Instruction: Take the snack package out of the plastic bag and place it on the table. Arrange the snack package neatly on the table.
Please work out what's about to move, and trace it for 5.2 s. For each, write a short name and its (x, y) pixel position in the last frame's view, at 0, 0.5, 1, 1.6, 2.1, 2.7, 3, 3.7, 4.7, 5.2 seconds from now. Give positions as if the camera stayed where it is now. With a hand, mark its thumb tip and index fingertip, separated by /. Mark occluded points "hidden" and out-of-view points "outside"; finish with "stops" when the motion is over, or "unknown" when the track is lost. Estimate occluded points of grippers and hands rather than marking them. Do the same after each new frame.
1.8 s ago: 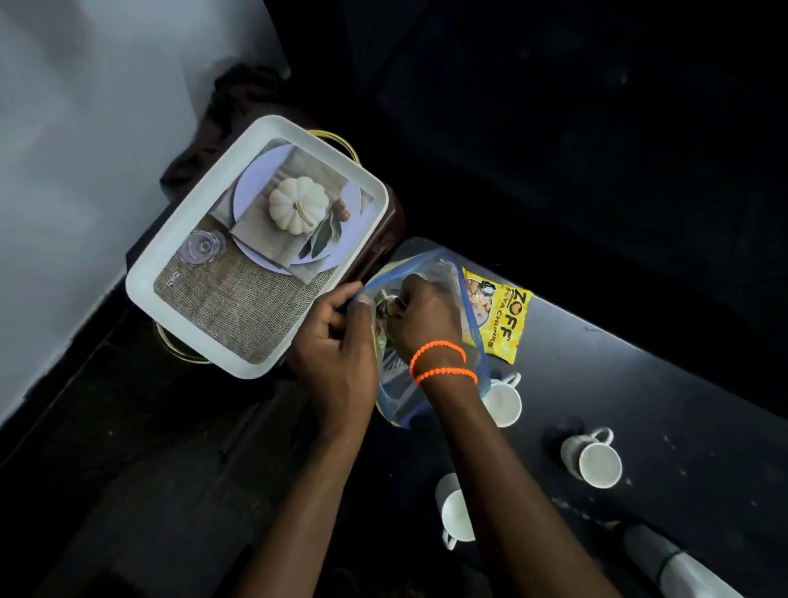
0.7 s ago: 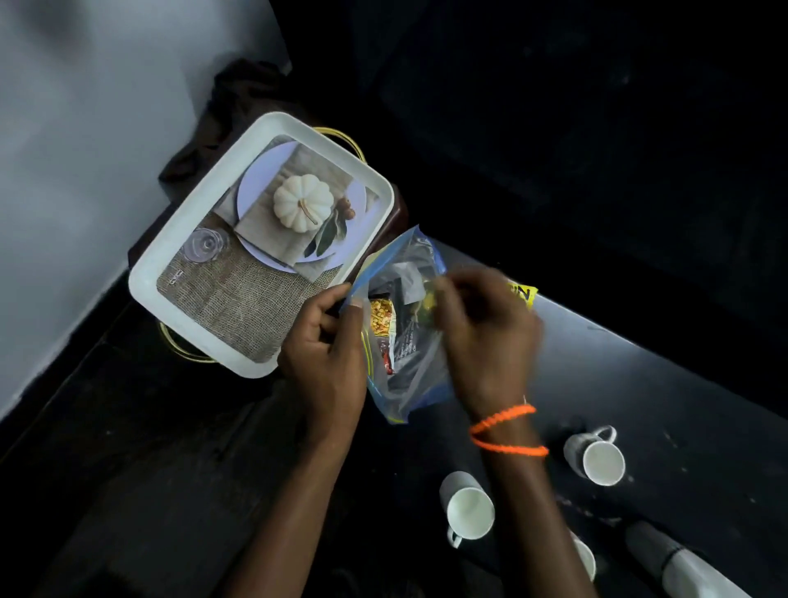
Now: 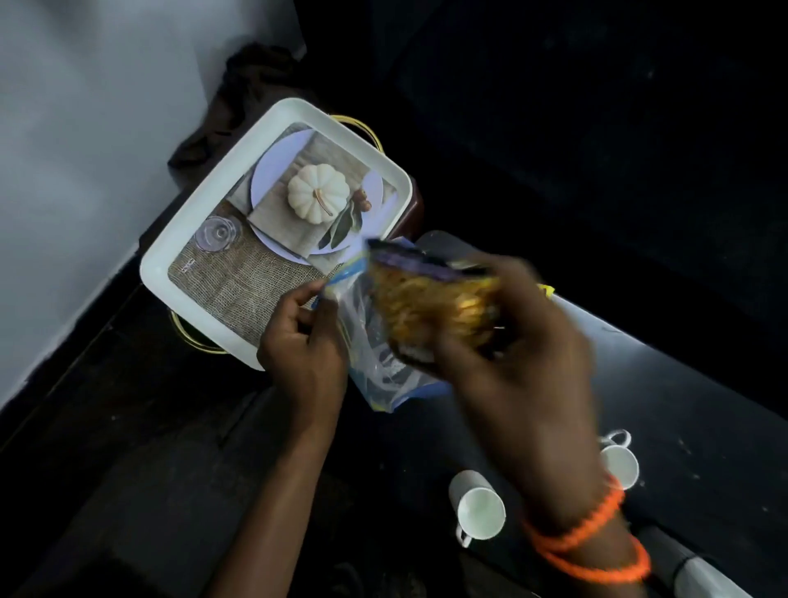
clear zip bag with blue seal: (379, 339) (375, 355) (358, 330) (441, 336) (561, 347) outside outside outside hidden hidden
brown and orange mixture snack packet: (433, 308) (512, 290) (438, 336) (426, 324) (416, 314) (416, 314) (416, 314) (416, 314) (416, 314) (427, 320)
green snack packet: hidden (452, 301) (462, 296) (461, 290) stops
left hand: (326, 294)/(326, 281) (289, 321)/(291, 299) (277, 318)/(278, 289) (434, 287)/(449, 275) (578, 351)/(567, 316) outside outside outside (617, 355)/(628, 347) (428, 318)/(436, 327)
right hand: (430, 328)/(447, 276) (509, 284)/(530, 281) (458, 329)/(490, 305) (460, 339)/(472, 287) (579, 374)/(561, 360) outside outside outside (737, 427)/(756, 416) (453, 355)/(464, 332)

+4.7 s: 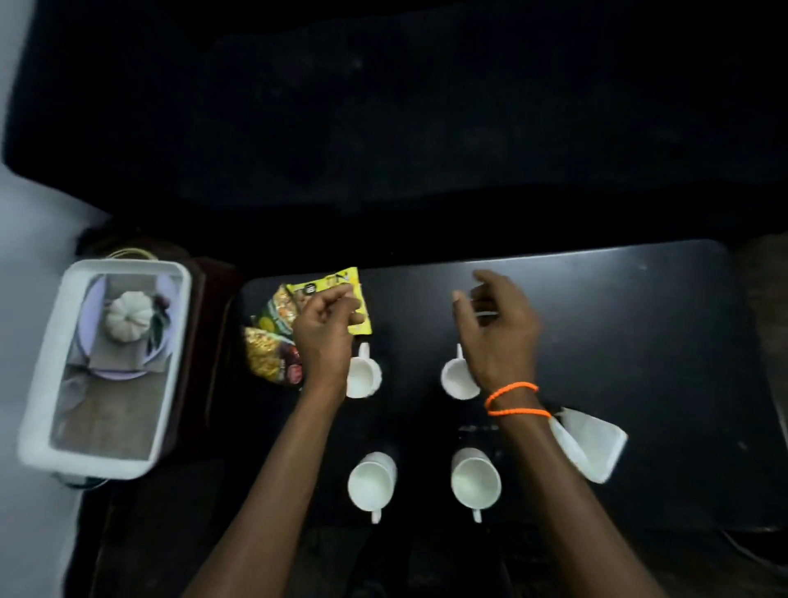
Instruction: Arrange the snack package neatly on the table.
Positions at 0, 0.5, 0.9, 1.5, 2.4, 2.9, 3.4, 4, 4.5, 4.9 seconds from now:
brown and orange mixture snack packet: (272, 356) (280, 353) (321, 308) (419, 307) (415, 311) (415, 311) (415, 311) (420, 314) stops
green snack packet: (281, 311) (281, 311) (281, 311) (281, 311) (276, 311) (470, 275) (497, 304) (500, 304) (489, 298) (494, 304)
left hand: (350, 300)/(352, 290) (255, 355)/(271, 357) (276, 307)/(282, 304) (409, 313)/(411, 278) (261, 327)/(269, 324) (462, 261)/(461, 247) (496, 314)/(502, 275) (436, 324)/(446, 272) (420, 320)/(427, 267) (317, 311)/(307, 307)
right hand: (459, 297)/(474, 279) (280, 372)/(283, 349) (312, 325)/(327, 306) (420, 318)/(425, 285) (277, 322)/(286, 291) (455, 295)/(482, 284) (499, 323)/(515, 282) (496, 320)/(497, 278) (467, 299)/(478, 259) (346, 301)/(325, 276)

